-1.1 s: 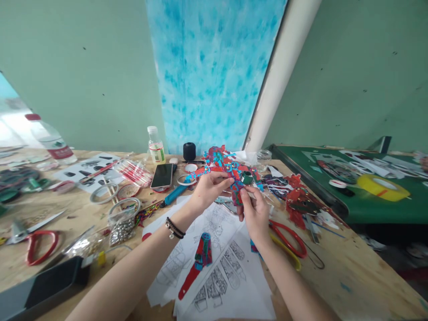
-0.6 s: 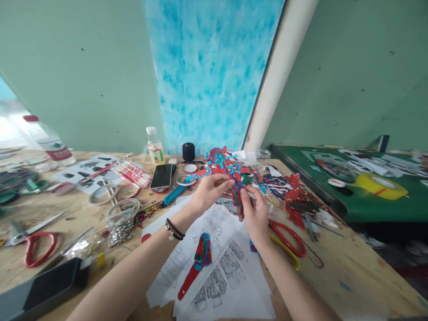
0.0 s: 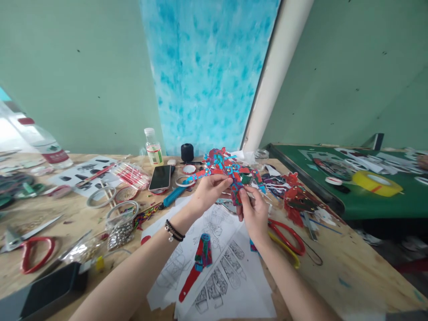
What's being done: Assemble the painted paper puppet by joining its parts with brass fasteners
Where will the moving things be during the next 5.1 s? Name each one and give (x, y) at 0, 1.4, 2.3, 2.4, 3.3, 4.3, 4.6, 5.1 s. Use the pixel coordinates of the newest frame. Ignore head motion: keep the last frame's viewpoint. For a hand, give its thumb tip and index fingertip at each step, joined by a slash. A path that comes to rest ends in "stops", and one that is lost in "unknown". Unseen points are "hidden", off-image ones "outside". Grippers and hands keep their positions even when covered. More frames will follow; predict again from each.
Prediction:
red and blue painted paper puppet: (227, 169) (184, 142) (154, 130) (156, 131) (164, 139) (192, 137) stops
left hand: (237, 180)/(235, 188) (198, 153)/(192, 156) (168, 140)/(166, 143) (171, 142)/(168, 145) (179, 147)/(176, 151) (214, 152)/(205, 154) (219, 153)/(210, 156) (220, 154)/(212, 158)
right hand: (241, 190)/(240, 192) (225, 190)/(222, 191) (182, 155)/(184, 151) (184, 153)/(186, 150) (196, 168)/(197, 170) (224, 152)/(217, 146) (227, 153)/(223, 146) (223, 156)/(220, 148)

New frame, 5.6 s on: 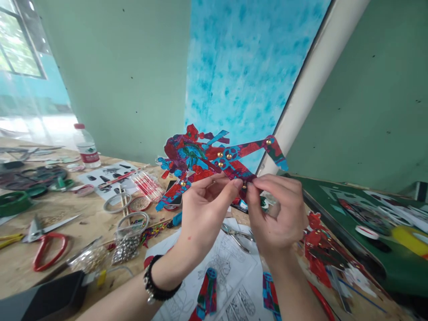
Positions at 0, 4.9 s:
red and blue painted paper puppet: (217, 160) (235, 241)
left hand: (244, 181)/(235, 185) (246, 219)/(259, 199)
right hand: (249, 187)/(252, 183) (254, 197)/(251, 195)

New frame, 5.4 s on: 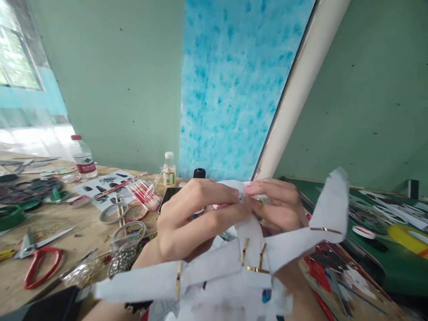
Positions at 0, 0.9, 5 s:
red and blue painted paper puppet: (244, 267) (252, 286) (249, 286)
left hand: (236, 223)/(255, 218) (239, 237)/(259, 229) (241, 238)/(262, 238)
right hand: (244, 206)/(242, 204) (251, 211)/(249, 221) (260, 223)/(248, 222)

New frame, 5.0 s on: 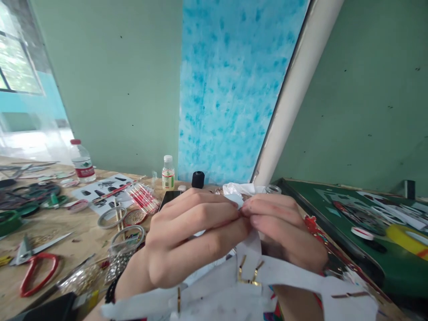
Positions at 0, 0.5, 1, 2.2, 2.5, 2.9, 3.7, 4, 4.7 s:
red and blue painted paper puppet: (244, 285) (244, 284) (261, 268) (263, 259) (269, 261) (263, 256) (273, 257) (224, 183) (219, 172)
left hand: (237, 239)/(257, 238) (234, 236)/(254, 230) (238, 211)/(236, 203) (231, 201)/(237, 204) (230, 201)/(241, 207) (225, 201)/(238, 207) (217, 203)/(231, 210) (228, 191)/(223, 185) (224, 193)/(227, 191)

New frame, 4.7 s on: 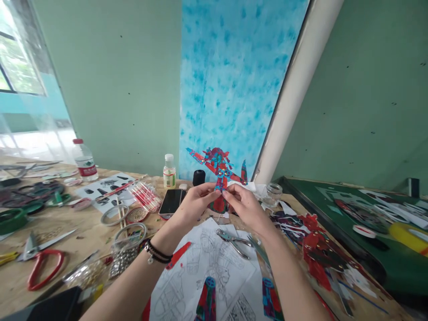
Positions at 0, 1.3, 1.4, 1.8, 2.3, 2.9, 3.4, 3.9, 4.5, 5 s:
red and blue painted paper puppet: (220, 171) (218, 169) (216, 170) (213, 174) (206, 184) (212, 177) (215, 176) (220, 179) (225, 184) (227, 185)
left hand: (225, 192)/(227, 190) (223, 190)/(225, 187) (223, 190)/(224, 188) (199, 168)/(200, 172) (196, 167)/(192, 173) (201, 168)/(205, 168) (210, 176)/(214, 181) unknown
right hand: (222, 192)/(223, 198) (221, 188)/(225, 197) (221, 188)/(225, 197) (218, 192)/(222, 200) (210, 203)/(219, 211) (214, 194)/(219, 201) (215, 193)/(218, 199) (239, 180)/(239, 186) (237, 181)/(236, 186) (236, 182)/(237, 186)

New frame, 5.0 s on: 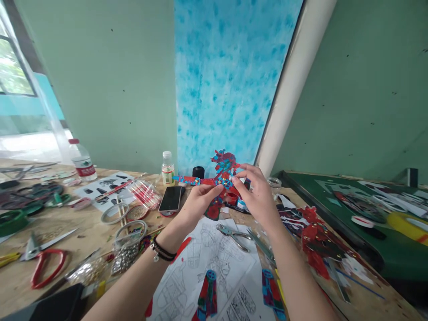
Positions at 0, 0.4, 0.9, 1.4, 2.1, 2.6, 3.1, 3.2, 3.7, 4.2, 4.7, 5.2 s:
red and blue painted paper puppet: (223, 180) (224, 179) (228, 184) (218, 182) (214, 185) (219, 204) (223, 209) (223, 208) (228, 210) (224, 209) (229, 208) (238, 203)
left hand: (228, 185)/(231, 195) (228, 184)/(227, 195) (230, 189)/(232, 200) (219, 182)/(223, 190) (216, 188)/(216, 193) (213, 220)/(215, 226) unknown
right hand: (233, 177)/(234, 181) (234, 178)/(234, 183) (247, 170)/(246, 166) (249, 169)/(249, 164) (224, 221)/(222, 215) (219, 227)/(215, 227) (221, 227)/(218, 232) (222, 227)/(220, 231) (228, 224)/(226, 229) (223, 227)/(223, 233) (229, 225)/(227, 227) (239, 221)/(234, 222)

